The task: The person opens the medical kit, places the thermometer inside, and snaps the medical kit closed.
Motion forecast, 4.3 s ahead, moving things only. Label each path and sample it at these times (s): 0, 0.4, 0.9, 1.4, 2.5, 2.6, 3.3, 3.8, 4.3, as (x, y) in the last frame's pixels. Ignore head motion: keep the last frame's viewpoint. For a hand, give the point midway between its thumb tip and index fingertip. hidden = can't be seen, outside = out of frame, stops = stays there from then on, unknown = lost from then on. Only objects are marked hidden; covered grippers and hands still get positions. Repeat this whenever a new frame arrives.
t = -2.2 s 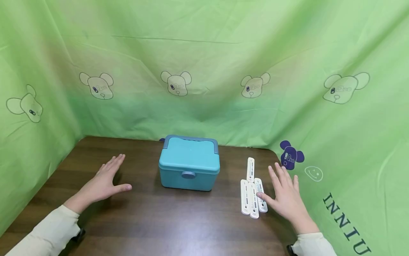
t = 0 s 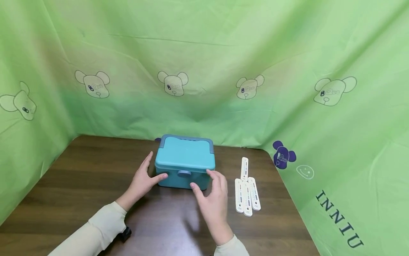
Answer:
right hand: (210, 177) (200, 176) (196, 178) (195, 177) (193, 172) (194, 171) (194, 172) (194, 177) (197, 180)

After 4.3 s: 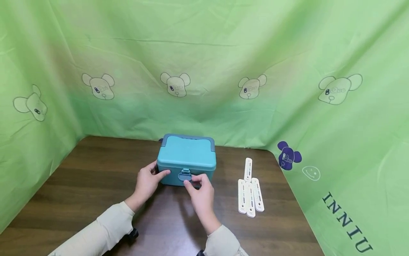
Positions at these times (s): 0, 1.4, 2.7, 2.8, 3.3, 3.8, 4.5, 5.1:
left hand: (177, 164) (173, 162) (170, 152) (169, 150) (171, 136) (171, 128) (175, 136) (174, 137)
right hand: (199, 180) (224, 169) (228, 156) (229, 153) (230, 141) (230, 134) (226, 138) (224, 142)

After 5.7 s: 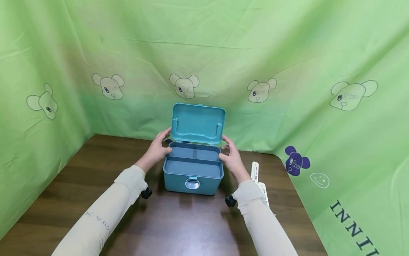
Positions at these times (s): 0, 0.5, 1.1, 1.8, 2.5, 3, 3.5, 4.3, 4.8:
thermometer in white case: (264, 194) (264, 194) (264, 194) (264, 194) (264, 194) (264, 194) (264, 194) (264, 194) (271, 202)
left hand: (181, 138) (181, 139) (181, 141) (181, 143) (180, 147) (182, 161) (184, 164) stops
right hand: (232, 145) (232, 145) (232, 147) (232, 149) (242, 153) (261, 167) (268, 180) (282, 201) (279, 206)

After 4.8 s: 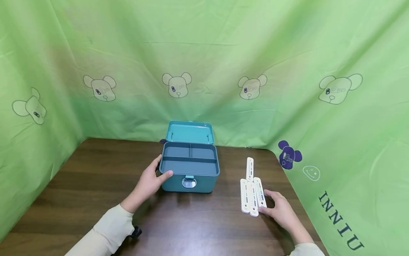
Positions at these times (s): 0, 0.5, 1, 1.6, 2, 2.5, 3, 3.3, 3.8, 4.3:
thermometer in white case: (259, 193) (260, 194) (263, 192) (269, 189) (260, 179) (248, 167) (236, 161) (228, 161) (214, 165) (203, 166)
right hand: (273, 199) (271, 201) (276, 203) (289, 196) (282, 186) (273, 174) (261, 165) (252, 163) (240, 163) (229, 164)

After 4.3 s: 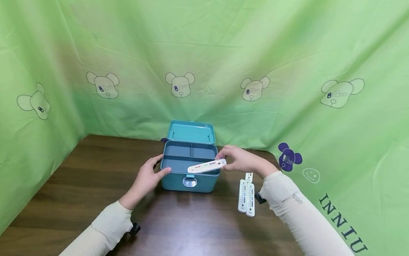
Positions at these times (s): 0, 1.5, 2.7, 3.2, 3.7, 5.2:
thermometer in white case: (207, 166) (185, 166) (181, 169) stops
right hand: (230, 165) (207, 165) (205, 170) (206, 171) (207, 167) (248, 175)

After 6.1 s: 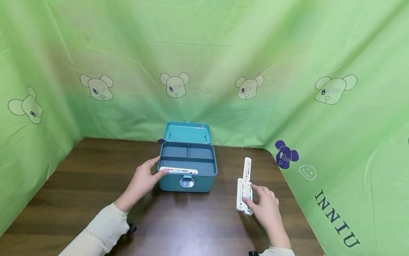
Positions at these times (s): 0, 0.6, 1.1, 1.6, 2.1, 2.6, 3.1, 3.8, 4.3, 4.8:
thermometer in white case: (248, 196) (249, 198) (250, 198) (252, 197) (259, 191) (253, 171) (245, 164) (227, 161) (215, 160) (205, 159)
right hand: (258, 191) (260, 205) (259, 209) (263, 210) (274, 202) (271, 184) (266, 172) (250, 160) (238, 157) (229, 155)

